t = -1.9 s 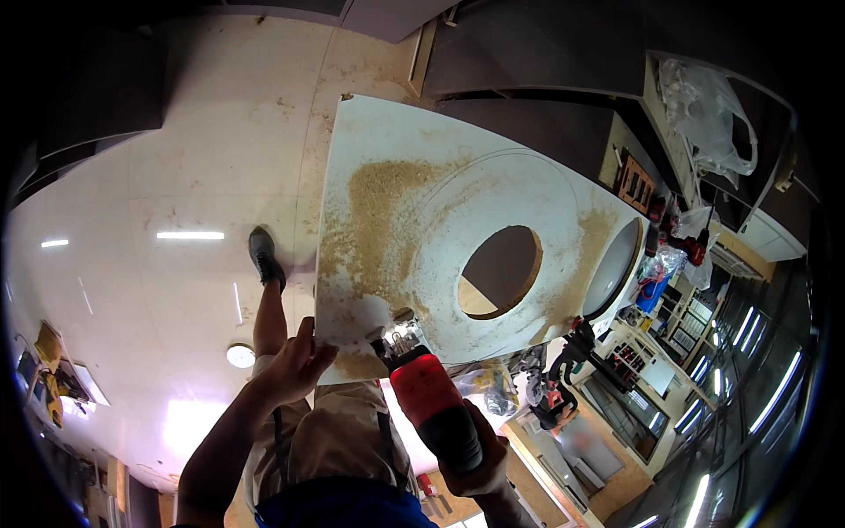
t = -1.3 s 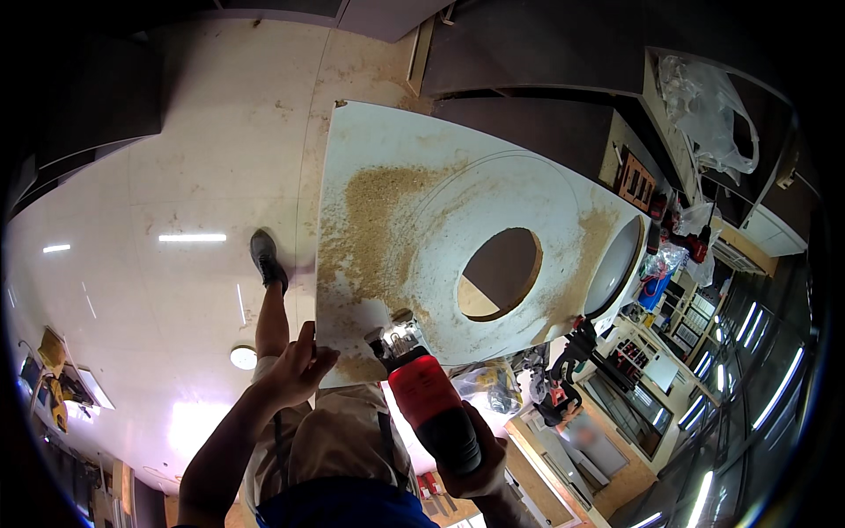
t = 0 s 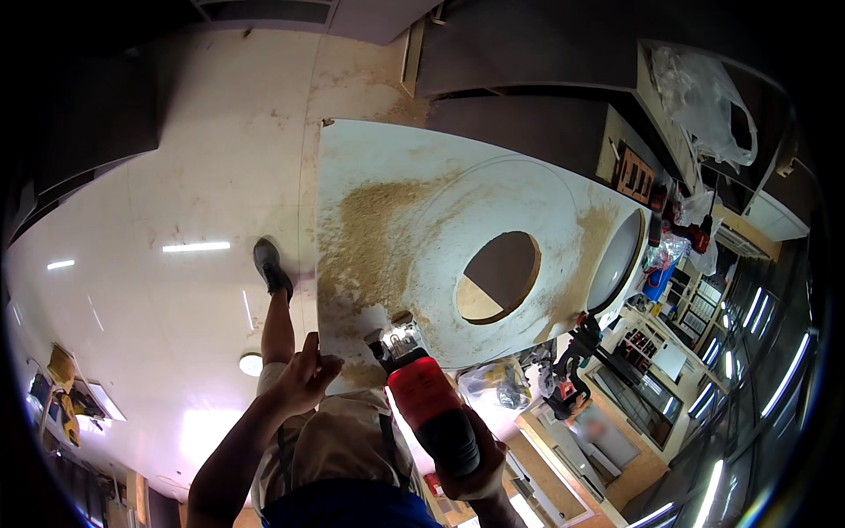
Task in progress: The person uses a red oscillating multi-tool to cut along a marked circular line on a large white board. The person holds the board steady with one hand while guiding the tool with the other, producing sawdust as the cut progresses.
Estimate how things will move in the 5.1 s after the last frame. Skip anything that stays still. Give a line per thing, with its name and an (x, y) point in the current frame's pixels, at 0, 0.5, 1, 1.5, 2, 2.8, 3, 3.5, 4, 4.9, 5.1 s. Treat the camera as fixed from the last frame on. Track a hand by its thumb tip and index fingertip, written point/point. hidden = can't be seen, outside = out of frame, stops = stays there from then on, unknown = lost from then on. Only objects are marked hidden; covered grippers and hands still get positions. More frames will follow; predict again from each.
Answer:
left hand: (332, 367)/(317, 325) (330, 367)/(321, 328) (327, 368)/(324, 340) (334, 370)/(331, 345) (336, 370)/(334, 347) (336, 370)/(334, 345) (335, 370)/(333, 347) (333, 373)/(331, 347) (331, 372)/(332, 348) (330, 369)/(328, 343) (327, 372)/(326, 341)

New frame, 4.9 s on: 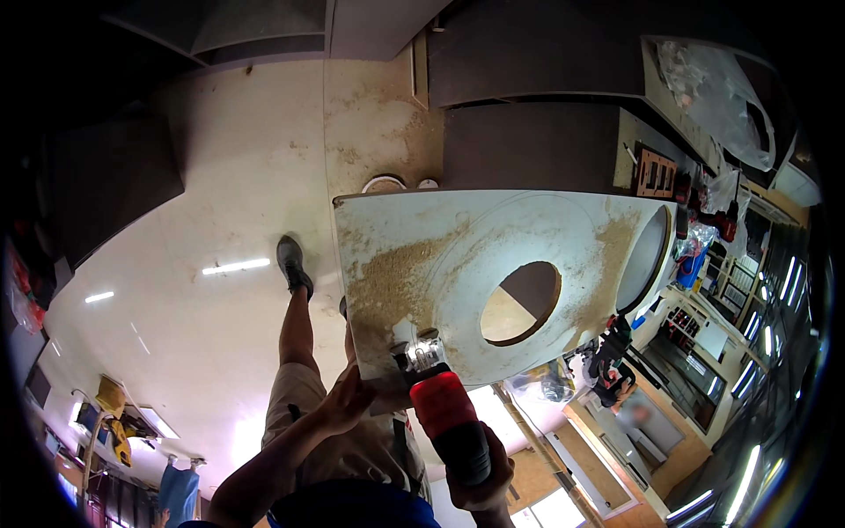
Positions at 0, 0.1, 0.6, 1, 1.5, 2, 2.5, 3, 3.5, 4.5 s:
red and black power saw: (444, 409) (443, 410) (442, 409) (438, 407) (436, 406) (435, 404) (427, 404) (427, 406) (431, 401) (427, 396)
left hand: (372, 391)/(369, 368) (370, 393)/(368, 365) (372, 391)/(371, 357) (364, 391)/(369, 368) (367, 389)/(370, 381) (336, 292)/(330, 258) (327, 248)/(323, 219) stops
right hand: (450, 465)/(480, 424) (450, 464)/(480, 423) (447, 463)/(476, 424) (445, 464)/(474, 426) (440, 463)/(474, 427) (437, 463)/(471, 423) (427, 465)/(464, 427) (429, 468)/(466, 430) (429, 467)/(466, 426) (427, 461)/(465, 422)

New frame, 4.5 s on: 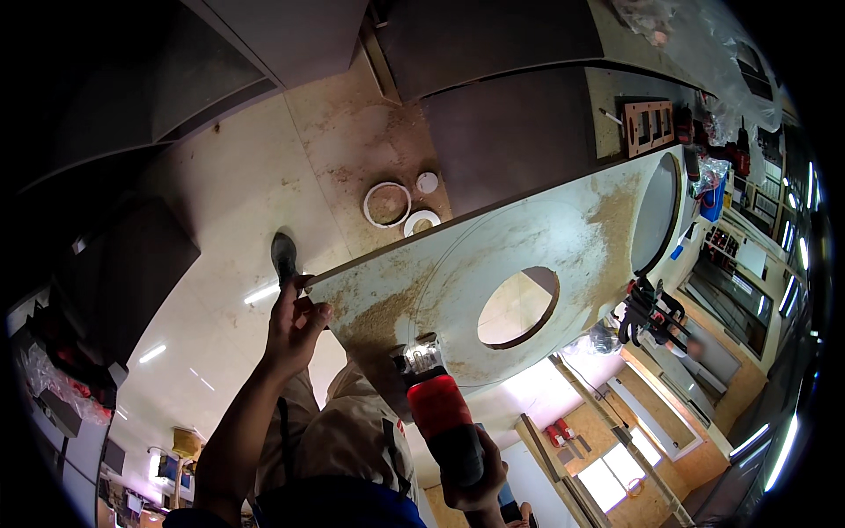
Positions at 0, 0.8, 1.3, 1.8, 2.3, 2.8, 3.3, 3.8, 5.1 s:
red and black power saw: (438, 411) (436, 409) (434, 406) (432, 404) (430, 407) (428, 404) (427, 402) (427, 399) (426, 393)
right hand: (446, 465)/(474, 429) (441, 461)/(473, 425) (441, 463)/(471, 425) (435, 463)/(468, 424) (431, 465)/(467, 427) (430, 467)/(466, 425) (428, 464)/(464, 425) (427, 461)/(463, 424) (423, 459)/(463, 419)

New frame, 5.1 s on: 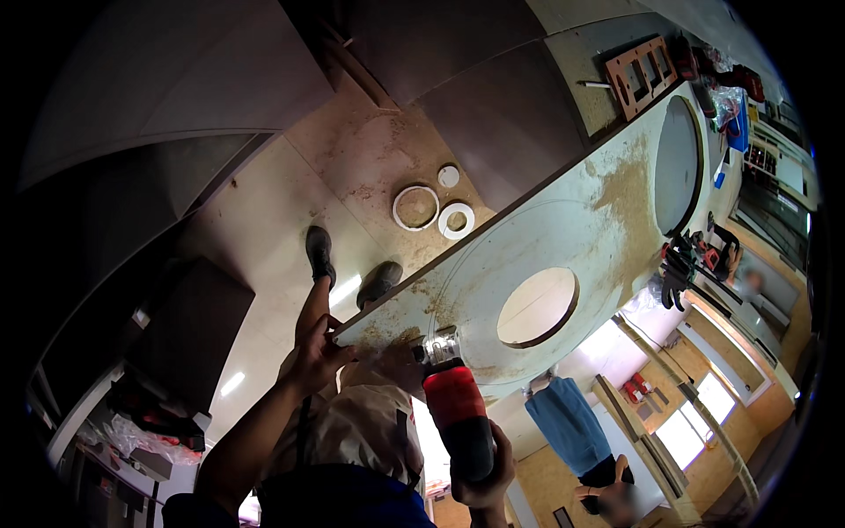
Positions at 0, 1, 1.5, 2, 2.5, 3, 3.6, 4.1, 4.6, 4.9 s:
red and black power saw: (456, 403) (450, 400) (447, 400) (444, 396) (439, 401) (441, 402) (443, 399) stops
left hand: (354, 349)/(345, 329) (351, 351)/(341, 331) (346, 352)/(335, 331) (352, 350)/(354, 308) (345, 348)/(341, 326) (348, 347)/(346, 328) stops
right hand: (457, 459)/(490, 423) (452, 459)/(486, 419) (450, 461)/(485, 419) (446, 458)/(482, 418) (440, 462)/(476, 425) stops

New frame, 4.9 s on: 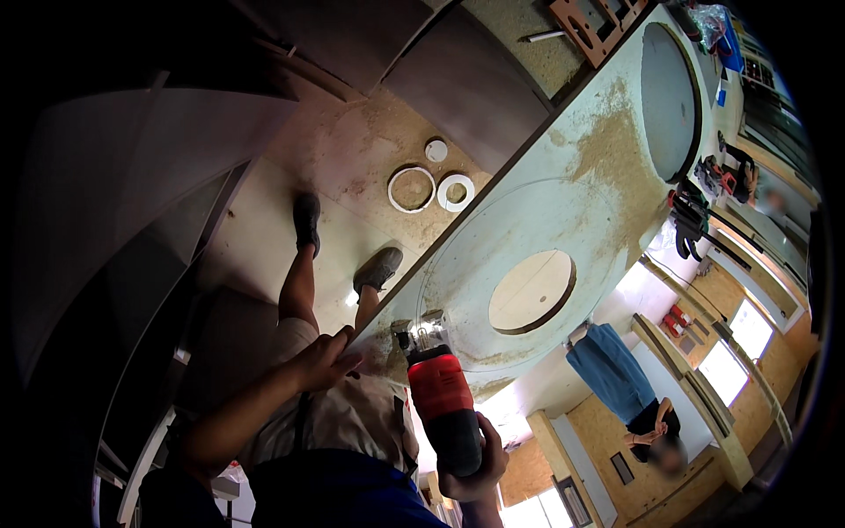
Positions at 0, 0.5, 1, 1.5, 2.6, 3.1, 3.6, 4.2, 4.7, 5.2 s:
red and black power saw: (440, 393) (436, 389) (436, 391) (435, 387) (433, 384) (429, 384) (426, 382) (427, 378) (421, 377) (420, 375)
left hand: (361, 357)/(352, 346) (354, 356)/(350, 347) (356, 356)/(352, 350) (355, 356)/(352, 350) (351, 360)/(343, 347) (348, 360)/(339, 347) stops
right hand: (445, 452)/(478, 412) (446, 452)/(477, 410) (446, 452)/(478, 409) (441, 448)/(477, 407) (434, 444)/(474, 409) (426, 445)/(469, 415) (423, 447)/(466, 415) stops

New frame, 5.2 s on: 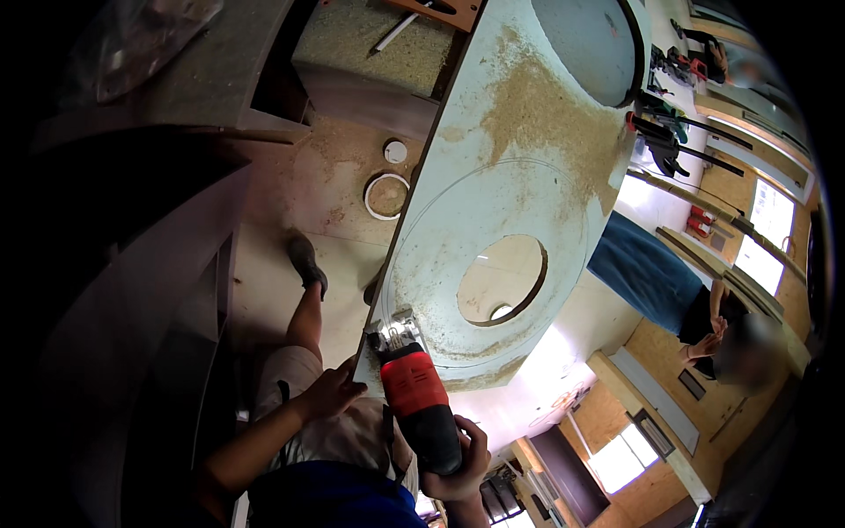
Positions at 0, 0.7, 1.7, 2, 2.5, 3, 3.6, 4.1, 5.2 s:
red and black power saw: (415, 391) (412, 389) (412, 385) (409, 385) (411, 383) (410, 381) (405, 378) (403, 376) (421, 404)
left hand: (364, 387)/(362, 369) (364, 389)/(362, 369) (359, 395)/(367, 384) (367, 392)/(362, 370) (369, 392)/(365, 367) (369, 393)/(366, 363) (364, 391)/(367, 372) (364, 391)/(372, 368) (437, 457)/(420, 428)
right hand: (428, 452)/(460, 417) (427, 450)/(458, 415) (426, 449)/(457, 412) (424, 448)/(457, 412) (423, 448)/(457, 412) (420, 447)/(456, 413) (408, 445)/(455, 423) (407, 444)/(452, 421) (552, 321)/(575, 295)

